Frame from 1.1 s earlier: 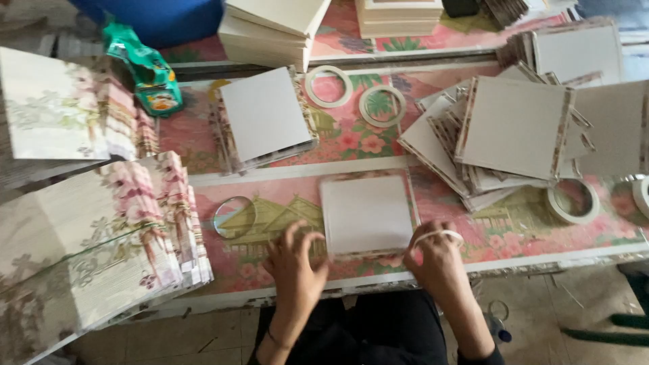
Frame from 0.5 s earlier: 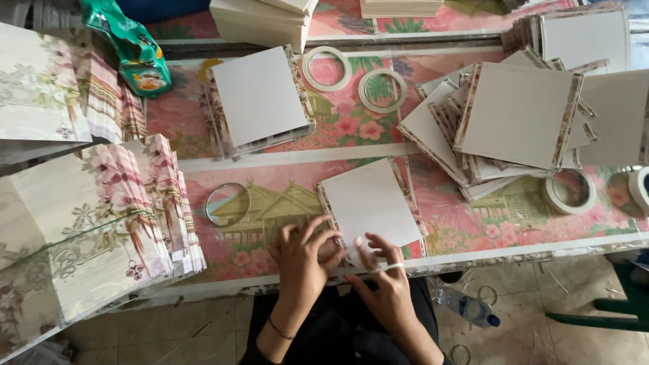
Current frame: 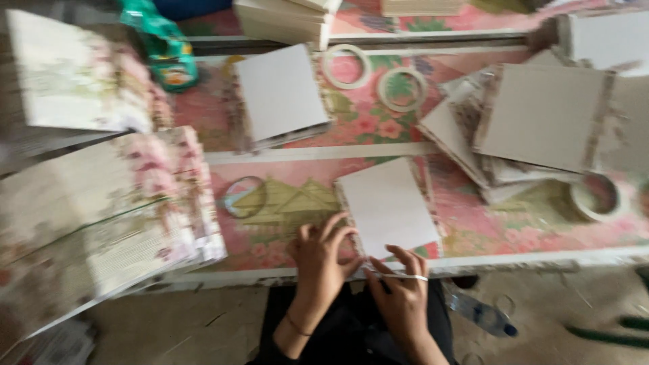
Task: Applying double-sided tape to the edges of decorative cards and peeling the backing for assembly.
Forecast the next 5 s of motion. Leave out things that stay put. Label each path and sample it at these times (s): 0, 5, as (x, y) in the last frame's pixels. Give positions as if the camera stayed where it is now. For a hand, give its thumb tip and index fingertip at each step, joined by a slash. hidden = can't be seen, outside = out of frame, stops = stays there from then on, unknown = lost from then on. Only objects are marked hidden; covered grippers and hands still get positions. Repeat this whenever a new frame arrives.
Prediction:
white double-sided tape roll: (402, 89) (352, 251)
left hand: (362, 260)/(354, 233) (357, 250)/(353, 247)

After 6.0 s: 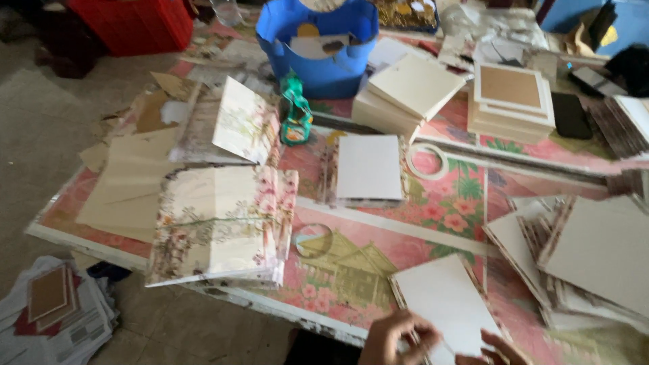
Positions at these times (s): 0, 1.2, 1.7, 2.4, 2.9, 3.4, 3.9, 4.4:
white card with floral edges: (446, 307) (436, 303) (438, 306) (452, 300) (457, 295) (454, 298) (453, 298) (450, 302)
left hand: (435, 339)/(435, 336) (394, 343)/(393, 325) (390, 344)/(391, 330) (392, 305)/(391, 287) (414, 337)/(415, 318) (409, 347)/(415, 321) (416, 352)/(411, 326) (413, 350)/(410, 324)
right hand: outside/(486, 334) (407, 349)/(412, 351) (482, 362)/outside outside/(466, 364) (427, 351)/(430, 339) (433, 347)/(434, 349) (477, 354)/(486, 351) (495, 354)/(504, 352)

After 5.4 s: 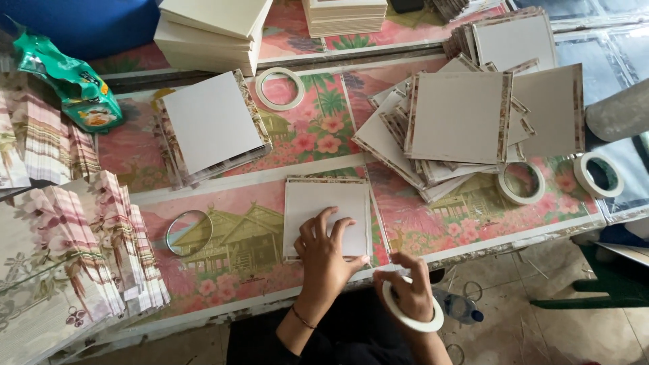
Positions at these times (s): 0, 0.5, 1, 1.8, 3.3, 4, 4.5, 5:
white card with floral edges: (327, 217) (365, 263) (491, 111) (470, 103) stops
white card with floral edges: (213, 122) (213, 122) (217, 121) (320, 219) (323, 218) stops
white double-sided tape roll: (412, 306) (434, 315) (516, 210) (386, 293) (416, 259) (363, 307) (367, 291) (430, 254)
left hand: (367, 259)/(352, 225) (370, 315)/(375, 281) (234, 178)/(217, 143) (298, 259)/(296, 254) (300, 270)/(294, 268) (316, 272)/(307, 261) (317, 281)/(308, 262) (317, 279)/(307, 263)
right hand: (379, 275)/(380, 274) (396, 291)/(407, 284) (483, 166)/(510, 161) (338, 269)/(339, 267) (380, 240)/(385, 239) (318, 289)/(317, 269) (328, 269)/(331, 269) (384, 239)/(390, 234)

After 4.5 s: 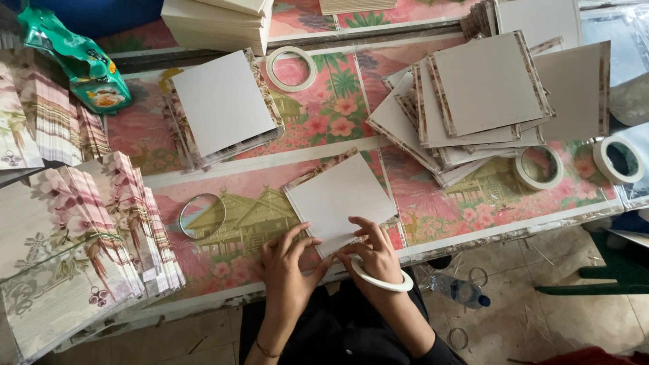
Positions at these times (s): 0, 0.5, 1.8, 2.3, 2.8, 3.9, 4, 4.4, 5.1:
white double-sided tape roll: (380, 275) (445, 238) (378, 286) (388, 276) (407, 254) (381, 273) (371, 273) (375, 283) (393, 265)
left hand: (330, 265)/(322, 246) (330, 263)/(320, 247) (331, 255)/(325, 244) (331, 266)/(326, 244) (336, 265)/(326, 247) (324, 251)/(314, 225) (330, 254)/(325, 239) (327, 262)/(323, 242) (333, 261)/(321, 241)
right hand: (342, 252)/(344, 253) (398, 223)/(404, 219) (337, 268)/(336, 248) (347, 259)/(350, 258) (361, 248)/(365, 242) (351, 259)/(354, 262) (344, 249)/(343, 252) (345, 264)/(347, 262) (351, 250)/(354, 243)

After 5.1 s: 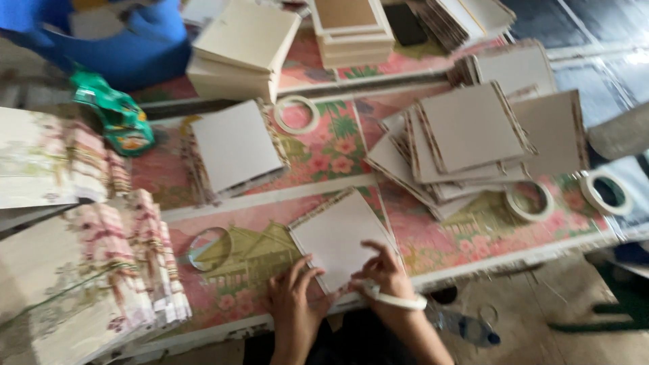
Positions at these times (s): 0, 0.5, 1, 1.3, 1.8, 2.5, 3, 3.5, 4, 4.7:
white card with floral edges: (343, 239) (342, 241) (339, 241) (329, 236) (330, 236) (353, 262) (435, 209) (487, 135) stops
white card with floral edges: (236, 145) (236, 145) (236, 145) (236, 145) (236, 145) (236, 145) (236, 145) (239, 149) (334, 239) (331, 240)
white double-sided tape roll: (393, 297) (443, 263) (428, 275) (416, 286) (425, 296) (449, 319) (513, 266) (515, 258) (428, 293) (363, 303)
left hand: (335, 294)/(324, 273) (335, 297)/(325, 277) (317, 296)/(311, 271) (317, 278)/(301, 249) (370, 272)/(358, 243) (388, 308)/(381, 272) (299, 234)/(292, 218) (261, 187)/(258, 167) (355, 281)/(348, 260) (305, 291)/(306, 286)
right hand: (352, 282)/(355, 276) (405, 250)/(409, 249) (400, 257)/(401, 256) (378, 268)/(382, 270) (390, 269)/(390, 266) (415, 298)/(422, 293) (477, 249)/(480, 244) (479, 221)/(493, 214) (379, 276)/(381, 274) (322, 296)/(324, 295)

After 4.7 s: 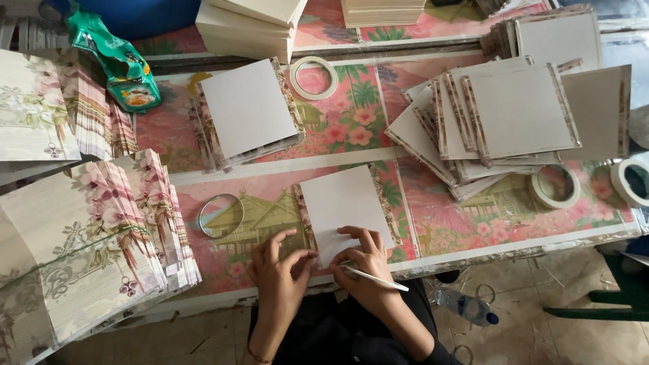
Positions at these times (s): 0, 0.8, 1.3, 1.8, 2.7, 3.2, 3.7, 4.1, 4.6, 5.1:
white card with floral edges: (345, 213) (345, 215) (348, 212) (350, 207) (348, 210) (349, 213) (354, 208) (356, 221) (366, 217) (365, 220)
white double-sided tape roll: (374, 278) (447, 259) (431, 267) (386, 299) (395, 281) (448, 235) (436, 255) (399, 290) (386, 302) (407, 311)
left hand: (315, 263)/(316, 258) (319, 266)/(313, 262) (316, 258)/(309, 252) (339, 260)/(333, 250) (349, 271)/(331, 255) (345, 275)/(330, 258) (325, 261)/(310, 242) (315, 239)/(302, 228) (336, 259)/(333, 245) (340, 270)/(332, 246)
right hand: (333, 268)/(335, 268) (402, 241)/(408, 240) (398, 247)/(404, 247) (344, 276)/(344, 256) (356, 261)/(357, 259) (404, 222)/(410, 220) (406, 237)/(408, 237) (363, 276)/(365, 277) (343, 281)/(345, 259) (364, 281)/(363, 274)

